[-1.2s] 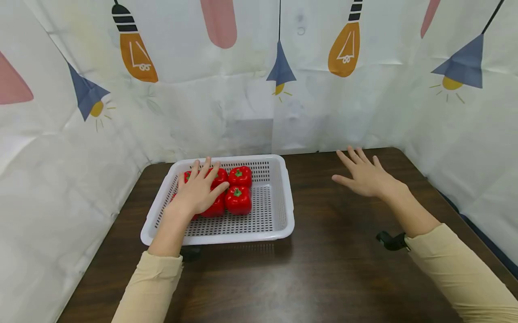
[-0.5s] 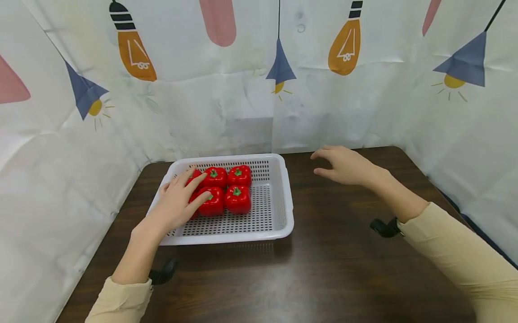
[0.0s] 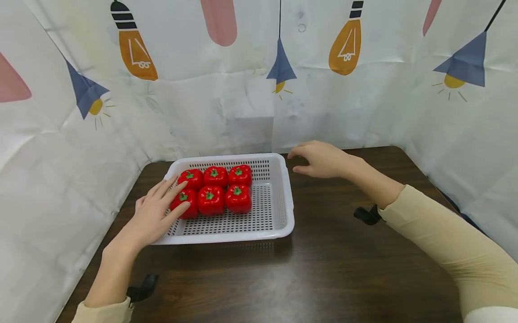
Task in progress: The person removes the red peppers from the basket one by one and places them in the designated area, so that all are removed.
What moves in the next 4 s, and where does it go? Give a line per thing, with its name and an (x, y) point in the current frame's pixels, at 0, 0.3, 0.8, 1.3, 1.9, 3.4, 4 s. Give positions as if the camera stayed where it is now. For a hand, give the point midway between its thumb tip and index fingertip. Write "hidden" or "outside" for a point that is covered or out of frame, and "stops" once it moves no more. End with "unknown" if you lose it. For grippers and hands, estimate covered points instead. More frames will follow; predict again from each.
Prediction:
left hand: (177, 195) (165, 202) (151, 212) (145, 219) (148, 220) stops
right hand: (284, 166) (269, 169) (244, 178) (232, 190) (225, 199) (225, 207) (234, 202)

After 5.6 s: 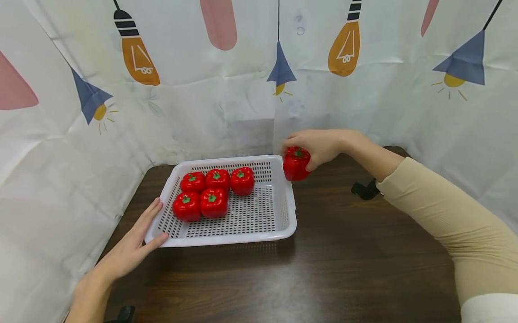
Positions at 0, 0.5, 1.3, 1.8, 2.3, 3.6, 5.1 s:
red bell pepper: (296, 163) (309, 167) (310, 178) (305, 177) stops
right hand: (288, 166) (302, 168) (303, 179) (297, 177) (296, 173) (247, 164) (228, 188)

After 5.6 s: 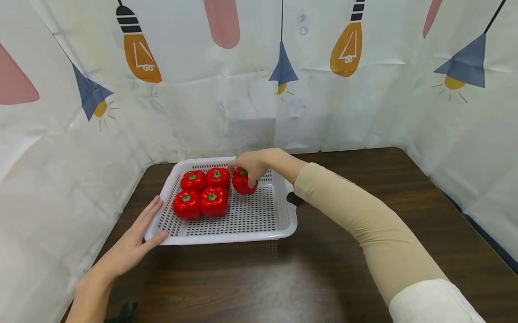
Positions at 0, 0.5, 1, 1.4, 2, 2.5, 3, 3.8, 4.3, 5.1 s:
red bell pepper: (244, 180) (250, 179) (269, 167) (288, 158) (315, 151) (333, 154) (336, 162) (332, 174) stops
right hand: (231, 183) (239, 181) (260, 170) (279, 159) (308, 151) (325, 155) (329, 162) (326, 174) (324, 173) (322, 171)

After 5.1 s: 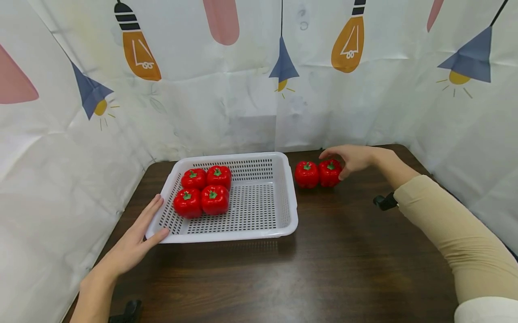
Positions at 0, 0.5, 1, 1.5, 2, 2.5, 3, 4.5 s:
red bell pepper: (215, 200) (215, 200) (215, 200) (215, 200) (215, 200) (215, 200) (213, 201) (233, 202)
right hand: (323, 169) (313, 154) (285, 150) (253, 159) (228, 174) (210, 195) (202, 205) (221, 207)

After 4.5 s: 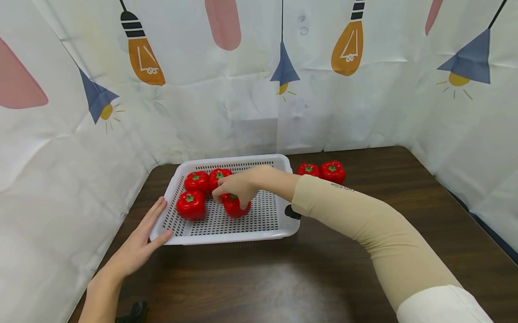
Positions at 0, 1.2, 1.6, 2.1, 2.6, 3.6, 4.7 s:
red bell pepper: (236, 204) (266, 178) (282, 170) (307, 160) (332, 155) (359, 157) (357, 171)
right hand: (223, 209) (256, 184) (273, 175) (300, 164) (326, 157) (353, 159) (349, 170)

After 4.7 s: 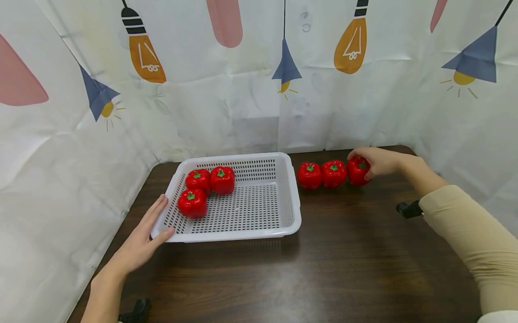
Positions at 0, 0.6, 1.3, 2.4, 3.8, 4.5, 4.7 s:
right hand: (351, 169) (349, 171) (347, 163) (304, 144) (216, 169) (208, 181) (208, 182)

